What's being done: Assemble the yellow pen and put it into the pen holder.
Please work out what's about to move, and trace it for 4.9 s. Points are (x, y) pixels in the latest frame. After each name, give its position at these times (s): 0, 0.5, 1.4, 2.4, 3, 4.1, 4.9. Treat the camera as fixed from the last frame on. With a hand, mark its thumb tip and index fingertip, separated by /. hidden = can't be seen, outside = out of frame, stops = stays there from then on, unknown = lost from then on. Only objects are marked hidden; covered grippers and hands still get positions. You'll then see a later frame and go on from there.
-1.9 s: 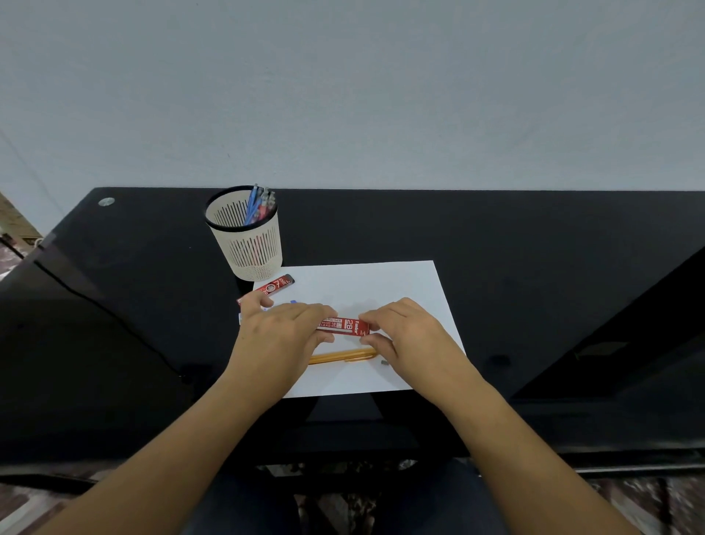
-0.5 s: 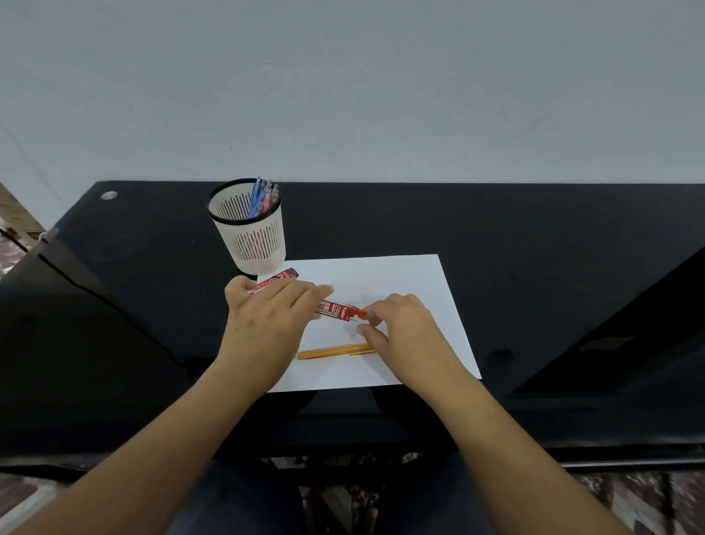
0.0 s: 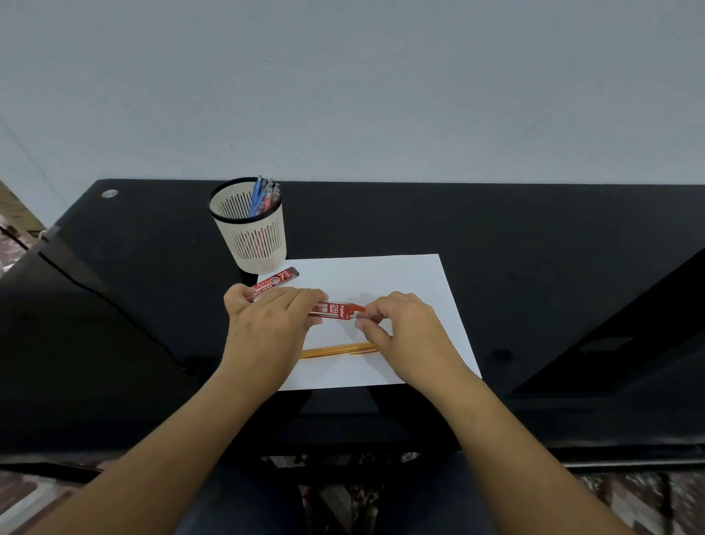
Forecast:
yellow mechanical pen: (335, 351) (335, 351) (335, 351) (335, 351) (335, 351) (338, 327) (321, 320)
red lead case with red flip top: (331, 310) (326, 309) (288, 296) (339, 323) hidden hidden hidden
thin pencil lead: hidden (354, 319) (353, 313) (351, 297) (344, 314) (391, 308) (379, 310)
left hand: (313, 320)/(315, 296) (307, 316)/(311, 296) (283, 303)/(273, 288) (333, 326)/(334, 301) (318, 314)/(322, 298) (333, 319)/(332, 319) (309, 326)/(309, 320)
right hand: (357, 317)/(355, 316) (361, 318)/(357, 321) (379, 314)/(374, 318) (371, 304)/(371, 308) (368, 315)/(363, 317) (413, 315)/(408, 310) (398, 315)/(395, 310)

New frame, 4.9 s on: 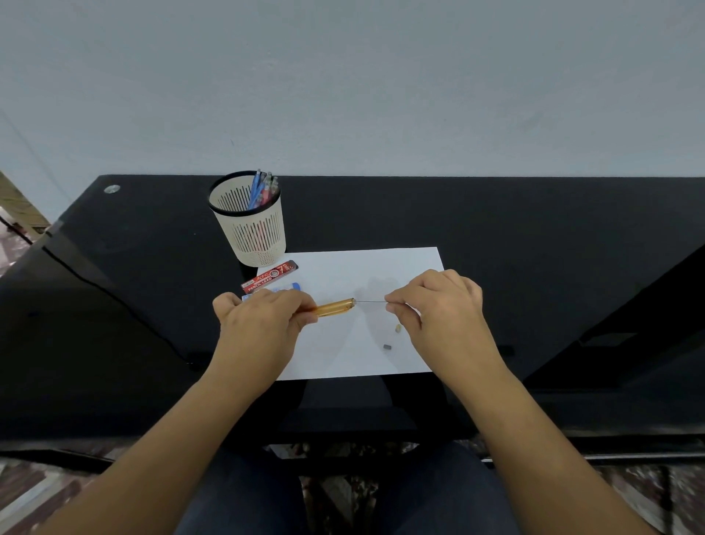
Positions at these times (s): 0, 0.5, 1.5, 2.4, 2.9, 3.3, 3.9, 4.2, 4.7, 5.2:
yellow mechanical pen: (318, 311) (318, 310) (314, 313) (315, 315) (307, 302) (309, 290) (310, 271) (310, 272) (311, 276) (319, 280)
thin pencil lead: (376, 301) (377, 299) (371, 309) (372, 311) (370, 295) (355, 278) (337, 275) (335, 274) (338, 278) (364, 281)
left hand: (307, 317)/(307, 311) (307, 317)/(307, 310) (308, 318)/(306, 308) (308, 320)/(307, 311) (294, 305)/(303, 294) (290, 291)/(299, 278) (302, 278)/(303, 265) (302, 280)/(305, 267) (302, 285)/(307, 272) (302, 289)/(314, 273)
right hand: (395, 306)/(392, 301) (399, 305)/(395, 300) (393, 314)/(389, 313) (394, 314)/(390, 316) (390, 297)/(384, 296) (379, 286)/(371, 275) (356, 279)/(353, 276) (351, 278)/(350, 274) (352, 285)/(351, 280) (365, 303)/(370, 250)

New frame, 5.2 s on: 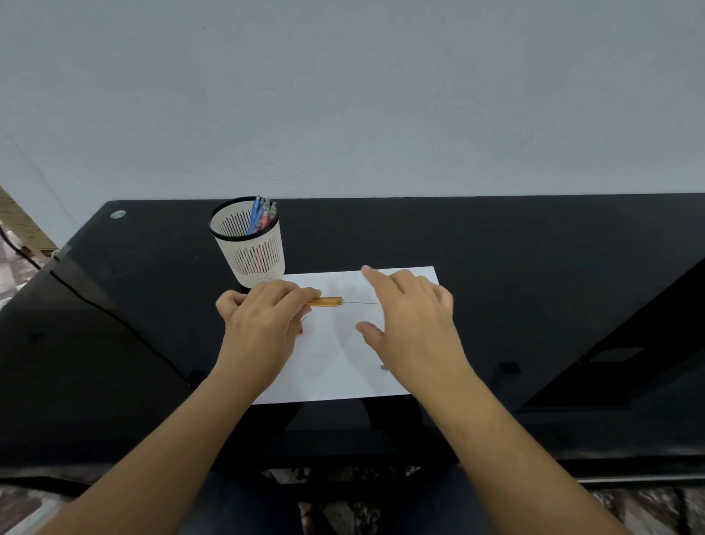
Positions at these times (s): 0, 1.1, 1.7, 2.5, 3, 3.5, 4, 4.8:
yellow mechanical pen: (316, 302) (314, 330) (322, 342) (325, 348) (323, 340) (323, 341) (323, 342) (313, 336)
small gray eraser plug: (383, 367) (382, 364) (361, 335) (359, 345) (357, 335) (357, 337) (357, 337) (344, 331)
left hand: (300, 311)/(311, 295) (300, 338)/(309, 320) (309, 345)/(317, 334) (309, 356)/(321, 348) (308, 347)/(319, 337) (309, 350)/(318, 340) (309, 351)/(317, 339) (296, 345)/(303, 331)
right hand: (361, 324)/(365, 273) (388, 345)/(383, 354) (368, 333)/(366, 333) (374, 347)/(366, 347) (409, 327)/(389, 309) (411, 341)/(399, 348) (422, 347)/(411, 342) (376, 354)/(384, 358)

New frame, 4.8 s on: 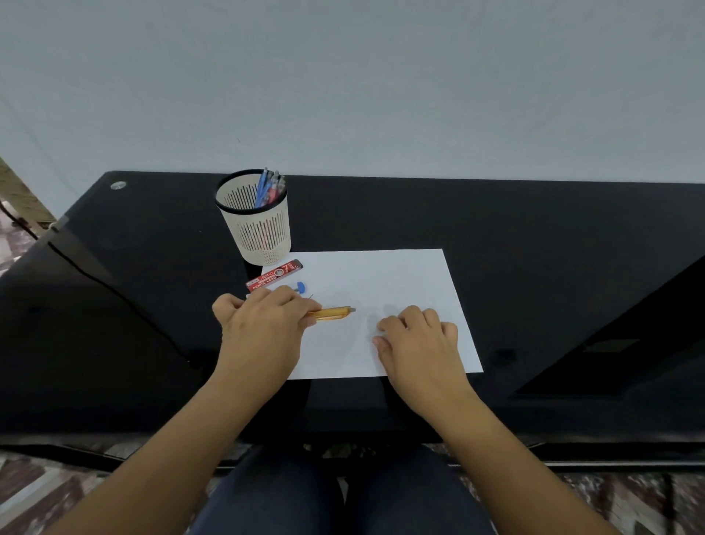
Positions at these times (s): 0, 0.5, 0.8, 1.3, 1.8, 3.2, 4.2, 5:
yellow mechanical pen: (321, 314) (323, 317) (327, 320) (330, 324) (333, 323) (379, 292) (389, 272) (385, 267)
small gray eraser plug: (352, 310) (356, 311) (361, 317) (365, 322) (368, 322) hidden hidden hidden
small translucent yellow pen cap: hidden hidden hidden (386, 335) (373, 322) (418, 280) (403, 222) (397, 215)
left hand: (303, 322)/(310, 309) (307, 325)/(316, 312) (310, 327)/(321, 317) (320, 326)/(329, 317) (322, 328)/(333, 319) (318, 324)/(315, 290) (313, 321)/(312, 304) (315, 321)/(312, 309)
right hand: (384, 334)/(391, 338) (382, 361)/(395, 333) (398, 348)/(391, 353) (391, 326)/(388, 328) (374, 315)/(373, 312) (398, 286)/(391, 273) (381, 229)/(398, 212) (378, 212)/(396, 205)

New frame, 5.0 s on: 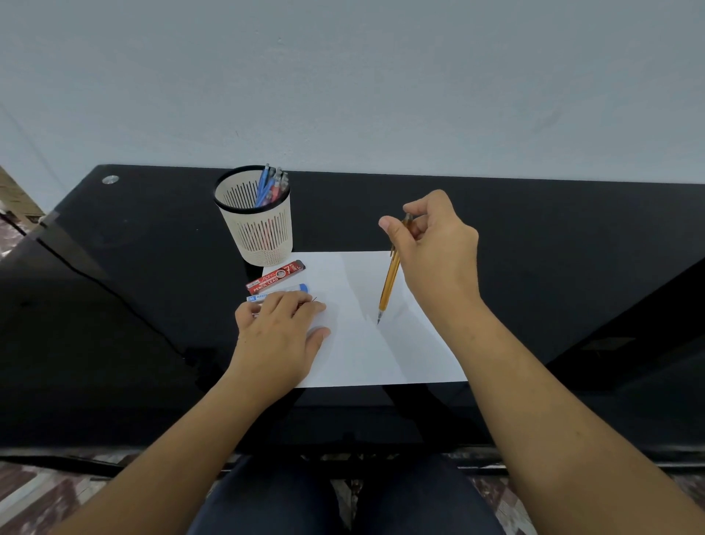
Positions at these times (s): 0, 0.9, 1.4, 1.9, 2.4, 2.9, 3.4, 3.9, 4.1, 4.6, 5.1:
yellow mechanical pen: (393, 270) (391, 266) (392, 267) (397, 249) (290, 151) (256, 197) stops
small translucent yellow pen cap: (409, 217) (408, 208) (409, 210) (445, 263) hidden hidden hidden hidden hidden hidden hidden
left hand: (320, 326)/(316, 312) (320, 327)/(317, 313) (321, 326)/(317, 312) (284, 314)/(279, 283) (231, 261)/(223, 229) (230, 255)/(222, 225) (269, 282)/(268, 257) (263, 275)/(269, 255) (263, 285)/(264, 262) (264, 292)/(263, 273) (266, 295)/(265, 274)
right hand: (388, 213)/(407, 206) (387, 205)/(406, 197) (387, 208)/(407, 199) (410, 257)/(415, 250) (301, 139)/(326, 116) (272, 174)/(283, 159) (294, 265)/(288, 254) (292, 272)/(287, 260) (292, 282)/(289, 273) (288, 289)/(292, 275) (288, 292)/(298, 278)

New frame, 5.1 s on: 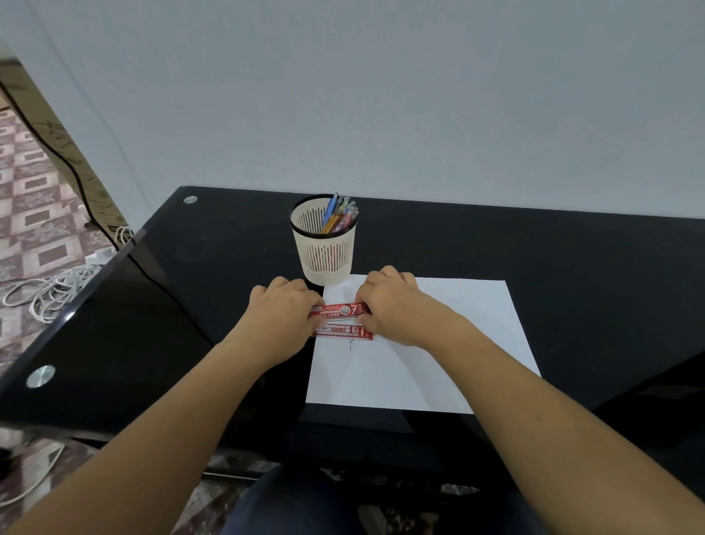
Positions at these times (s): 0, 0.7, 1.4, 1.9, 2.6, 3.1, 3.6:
yellow mechanical pen: (329, 225) (329, 225) (329, 225) (329, 225) (329, 225) (373, 215) (468, 298)
red lead case with red flip top: (343, 330) (354, 314) (385, 207) hidden hidden hidden hidden
red lead case with dark cap: (339, 310) (354, 306) (388, 198) hidden hidden hidden hidden
clear lead case with blue cap: (339, 317) (354, 312) (386, 204) hidden hidden hidden hidden
white pen holder with black rim: (325, 242) (325, 242) (325, 242) (325, 242) (323, 240) (360, 219) (446, 299)
left hand: (329, 314)/(328, 293) (334, 314)/(323, 282) (300, 255)/(273, 217) (297, 245)/(280, 208) (307, 250)/(284, 204) (340, 227)/(331, 178) (432, 308)/(423, 256)
right hand: (350, 312)/(358, 300) (366, 312)/(374, 313) (402, 207)/(404, 199) (356, 194)/(344, 151) (337, 247)/(344, 208) (368, 230)/(381, 193) (463, 317)/(474, 273)

